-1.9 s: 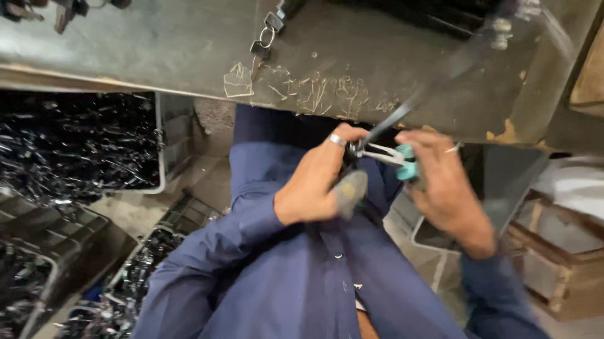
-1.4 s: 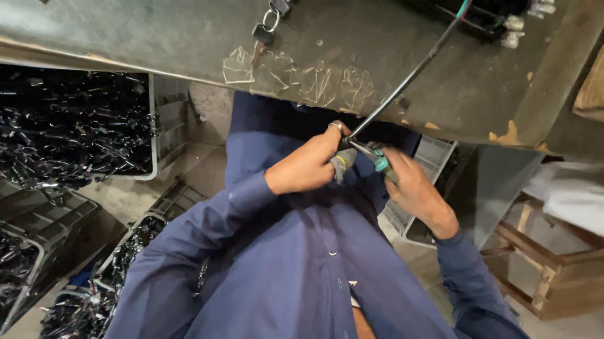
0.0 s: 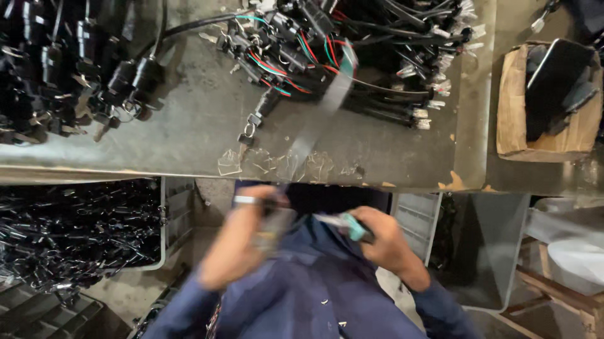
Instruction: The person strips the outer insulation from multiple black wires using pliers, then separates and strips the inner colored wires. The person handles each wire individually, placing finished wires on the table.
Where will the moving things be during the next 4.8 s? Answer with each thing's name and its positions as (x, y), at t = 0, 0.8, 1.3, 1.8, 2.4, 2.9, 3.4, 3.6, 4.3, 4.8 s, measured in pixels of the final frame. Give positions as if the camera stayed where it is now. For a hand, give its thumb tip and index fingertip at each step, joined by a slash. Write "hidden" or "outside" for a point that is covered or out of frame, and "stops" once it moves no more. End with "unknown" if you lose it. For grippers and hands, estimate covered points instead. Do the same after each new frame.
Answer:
teal-handled needle-nose pliers: (351, 226) (376, 134) (381, 133) (377, 168) (371, 145) stops
black wire with key switch: hidden hidden hidden hidden (351, 164) (396, 201) (410, 180) (411, 180) (401, 200) (398, 205)
right hand: (358, 232)/(348, 213) (382, 143)/(374, 124) (385, 144)/(380, 126) (383, 172)/(374, 160) (406, 174)/(374, 163) (517, 172)/(467, 184) (469, 141)/(428, 156) (386, 200)/(362, 195) (354, 204)/(359, 196) (355, 207)/(362, 206)

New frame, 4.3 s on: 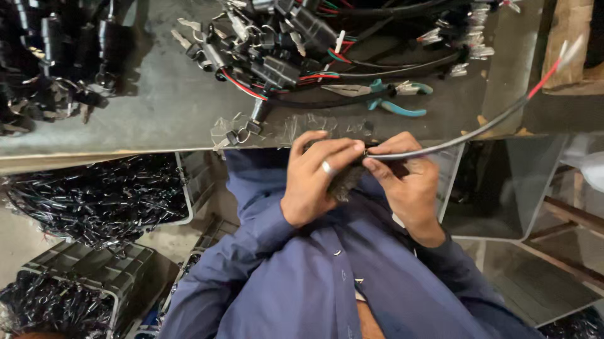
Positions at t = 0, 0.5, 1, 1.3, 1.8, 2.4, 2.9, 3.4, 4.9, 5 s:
teal-handled needle-nose pliers: (380, 94) (380, 94) (380, 94) (380, 94) (380, 94) (423, 112) (374, 165) (374, 163) (361, 154) (359, 154)
black wire with key switch: (420, 153) (417, 159) (381, 100) (399, 110) (412, 151) (352, 68) (399, 121) (355, 101) (355, 104) (353, 107)
left hand: (355, 176)/(361, 149) (366, 184)/(375, 157) (347, 146)/(345, 123) (361, 171)/(350, 133) (368, 182)/(369, 157) (320, 130)/(315, 105) (340, 155)/(346, 132) (334, 177)/(337, 144) (337, 162)/(328, 151) (329, 166)/(325, 149)
right hand: (367, 161)/(372, 152) (368, 165)/(375, 164) (355, 180)/(356, 145) (354, 179)/(353, 150) (361, 183)/(361, 168) (418, 123)/(450, 107) (381, 187)/(372, 149) (386, 176)/(367, 142) (382, 165)/(365, 142) (380, 166)/(364, 142)

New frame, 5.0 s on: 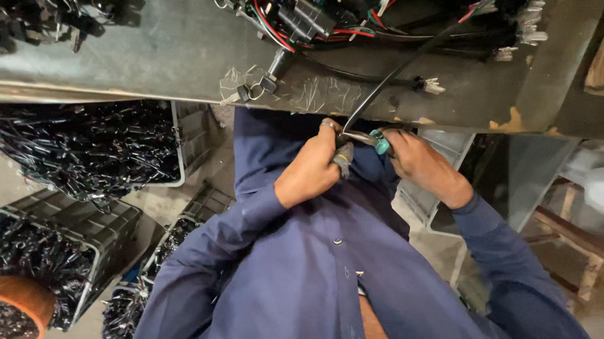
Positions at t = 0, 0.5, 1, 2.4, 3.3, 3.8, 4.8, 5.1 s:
teal-handled needle-nose pliers: (379, 142) (370, 143) (362, 157) (367, 159) (399, 88) stops
black wire with key switch: (379, 89) (378, 91) (383, 104) (393, 104) hidden hidden hidden hidden
black wire with key switch: hidden hidden hidden hidden (285, 20) (397, 143) (430, 129) (417, 150)
left hand: (342, 150)/(340, 131) (327, 153)/(325, 129) (321, 151)/(323, 122) (356, 178)/(357, 136) (277, 61)/outside (357, 164)/(363, 147) (362, 172)/(373, 156) (348, 181)/(356, 149)
right hand: (393, 158)/(381, 130) (388, 155)/(375, 133) (365, 169)/(365, 146) (360, 167)/(360, 145) (420, 121)/(428, 106) (542, 107)/(489, 112) (384, 161)/(382, 145) (381, 163)/(382, 152)

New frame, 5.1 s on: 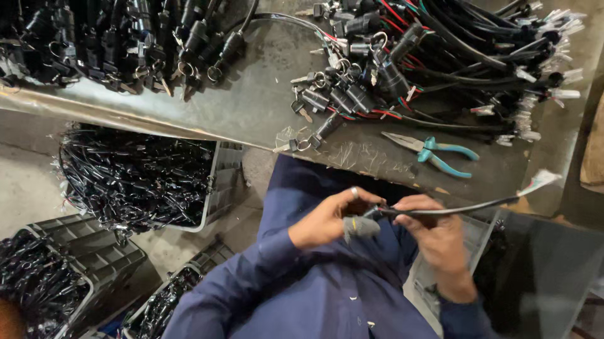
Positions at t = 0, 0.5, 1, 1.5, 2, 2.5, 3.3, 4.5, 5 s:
teal-handled needle-nose pliers: (429, 151) (429, 151) (429, 151) (429, 151) (483, 210) (410, 240) (399, 228) (391, 242) (434, 223)
black wire with key switch: (434, 212) (436, 209) (413, 173) (423, 184) (409, 150) (447, 209) (409, 168) (423, 186) (364, 118)
left hand: (373, 227)/(382, 202) (383, 223)/(384, 201) (375, 215)/(380, 191) (366, 206)/(374, 193) (357, 194)/(359, 187) (376, 235)/(383, 217) (374, 220)/(369, 210) (360, 238)/(375, 208) (299, 190)/(303, 171)
right hand: (401, 220)/(403, 211) (390, 212)/(391, 207) (371, 234)/(374, 210) (379, 224)/(374, 206) (435, 223)/(463, 203) (401, 252)/(400, 221) (408, 247)/(403, 218) (381, 254)/(384, 231) (416, 225)/(431, 207)

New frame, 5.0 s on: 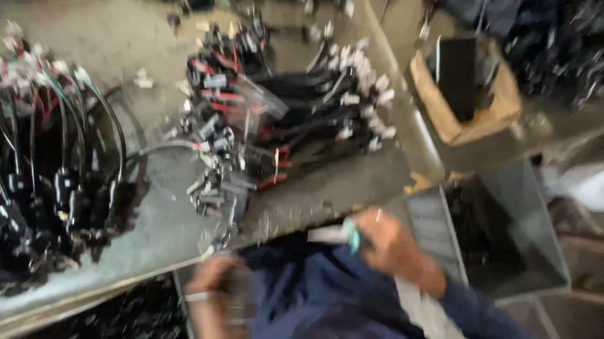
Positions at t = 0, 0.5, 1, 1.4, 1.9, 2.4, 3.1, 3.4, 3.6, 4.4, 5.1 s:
teal-handled needle-nose pliers: (350, 235) (331, 181) (327, 167) (327, 167) (327, 167) (327, 167) (327, 167) (327, 167) (327, 167) (327, 167) (355, 192)
black wire with key switch: (240, 193) (6, 170) stops
black wire with key switch: hidden hidden (289, 134) (358, 223) (376, 228) (336, 212) (352, 236) (341, 196) (322, 204) (347, 175) (305, 175)
left hand: (234, 277)/(228, 258) (215, 179)/(213, 149) (254, 191)/(265, 164) (344, 272)/(344, 254) (342, 279)/(343, 263) (307, 250)/(321, 255) (315, 255)/(319, 242) (317, 243)/(311, 227) (310, 242)/(304, 227) (330, 247)/(307, 228) (289, 225)/(278, 220)
right hand: (349, 241)/(347, 221) (340, 196)/(336, 177) (343, 203)/(329, 172) (426, 145)/(402, 144) (439, 155)/(419, 175) (320, 258)/(314, 253) (329, 255)/(328, 228) (343, 243)/(341, 221) (331, 258)/(322, 233) (334, 212)/(337, 193) (340, 206)/(356, 190)

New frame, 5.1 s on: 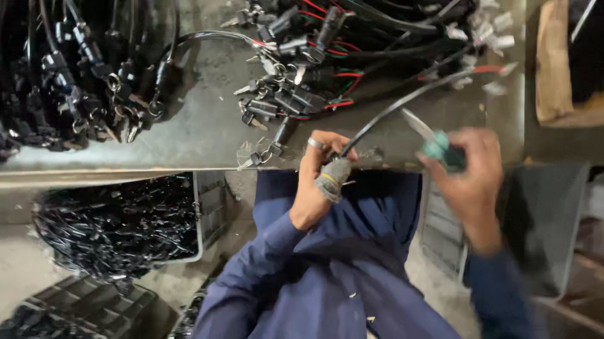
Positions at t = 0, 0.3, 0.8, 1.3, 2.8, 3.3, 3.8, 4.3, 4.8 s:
teal-handled needle-nose pliers: (438, 149) (382, 203) (393, 195) (384, 190) (373, 200) (385, 145) (407, 124) stops
black wire with key switch: (387, 113) (402, 142) (406, 179) (374, 139) (386, 149) hidden hidden hidden hidden
black wire with key switch: hidden hidden hidden hidden hidden hidden (422, 164) (452, 201) (418, 180)
left hand: (348, 163)/(338, 154) (358, 174)/(359, 156) (360, 198)/(366, 175) (350, 195)/(347, 174) (347, 223)/(352, 189) (283, 120)/(294, 94) (376, 194)/(382, 182) (393, 233)/(409, 212) (370, 216)/(374, 196)
right hand: (409, 160)/(433, 148) (378, 223)/(379, 195) (392, 197)/(388, 176) (396, 207)/(386, 181) (372, 204)/(367, 190) (393, 159)/(395, 134) (481, 91)/(457, 110) (521, 162)/(482, 177) (421, 182)/(401, 178)

